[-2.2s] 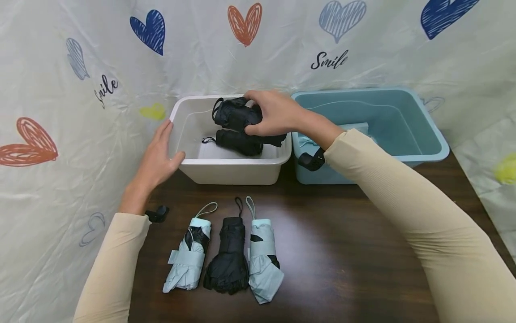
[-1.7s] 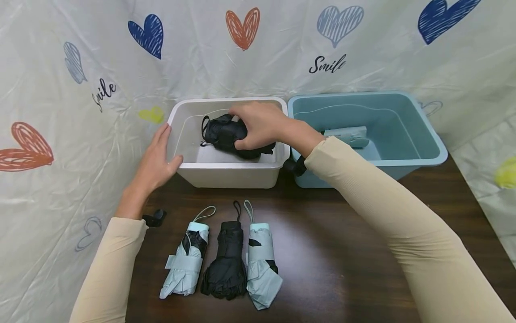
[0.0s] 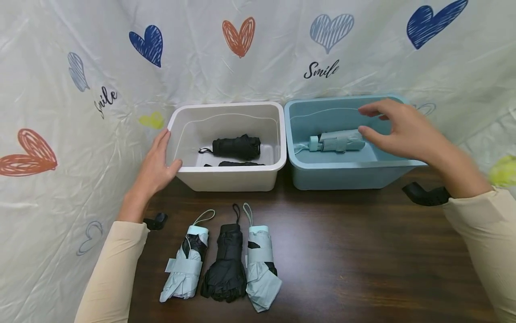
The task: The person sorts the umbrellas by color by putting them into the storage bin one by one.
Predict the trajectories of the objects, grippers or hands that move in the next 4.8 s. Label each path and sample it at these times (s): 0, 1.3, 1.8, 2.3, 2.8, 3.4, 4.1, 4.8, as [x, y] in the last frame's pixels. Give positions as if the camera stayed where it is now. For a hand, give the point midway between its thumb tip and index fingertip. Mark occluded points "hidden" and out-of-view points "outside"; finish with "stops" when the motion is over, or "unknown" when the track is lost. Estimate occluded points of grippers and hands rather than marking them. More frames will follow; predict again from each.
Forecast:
left hand: [180, 144] [181, 145] [168, 141] [153, 172] [185, 223] [199, 245] [198, 254] [195, 258]
right hand: [366, 120] [419, 135] stops

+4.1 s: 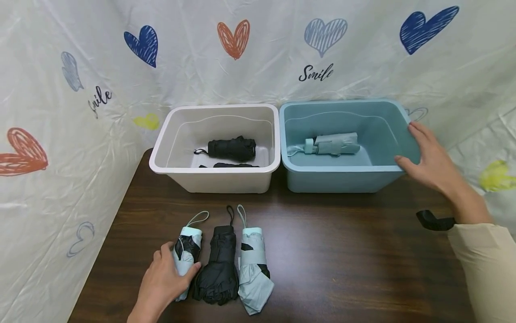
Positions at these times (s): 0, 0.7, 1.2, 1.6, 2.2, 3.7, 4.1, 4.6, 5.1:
light blue folded umbrella: [185, 263] [185, 261] [178, 263] [176, 267] [185, 256] [235, 182] [260, 160] [285, 138] [305, 126]
left hand: [191, 255] [188, 259] [186, 258] [185, 259] [196, 250] [246, 176] [274, 159] [296, 143] [316, 125]

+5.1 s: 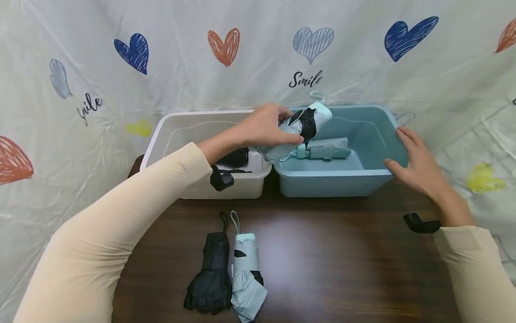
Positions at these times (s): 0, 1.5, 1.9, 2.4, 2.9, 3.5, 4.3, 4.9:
light blue folded umbrella: [295, 131] [310, 163] hidden hidden hidden hidden hidden hidden
left hand: [306, 130] [333, 124] [302, 120] [272, 136] [251, 148] [195, 200] [214, 249] [220, 254]

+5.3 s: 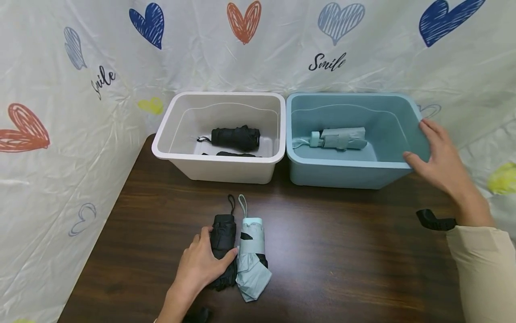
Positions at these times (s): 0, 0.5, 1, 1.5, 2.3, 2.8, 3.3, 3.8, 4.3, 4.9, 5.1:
black folded umbrella: [222, 251] [223, 252] [221, 253] [217, 256] [206, 249] [192, 226] [189, 195] [203, 161] [213, 132] [213, 121] [214, 119]
left hand: [229, 240] [229, 241] [227, 243] [225, 244] [217, 237] [202, 213] [200, 184] [213, 153] [225, 126] [226, 115] [228, 115]

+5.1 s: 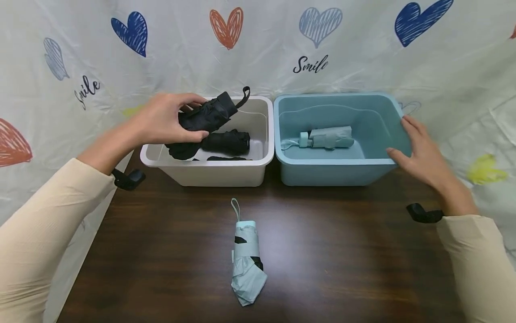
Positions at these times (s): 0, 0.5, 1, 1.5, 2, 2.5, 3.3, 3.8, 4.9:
black folded umbrella: [199, 124] [195, 124] [204, 144] stops
left hand: [214, 119] [210, 120] [204, 121] [202, 137] [207, 155] [214, 176] [226, 205] [233, 214] [250, 237]

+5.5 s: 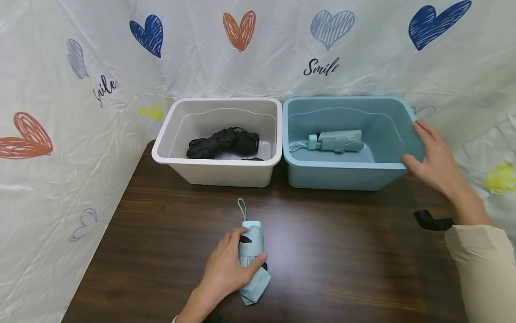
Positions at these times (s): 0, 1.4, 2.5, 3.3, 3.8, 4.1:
light blue folded umbrella: [252, 261] [249, 261] [249, 264] [241, 258] [240, 250] [237, 246]
left hand: [262, 244] [257, 248] [259, 251] [252, 245] [252, 238] [250, 233]

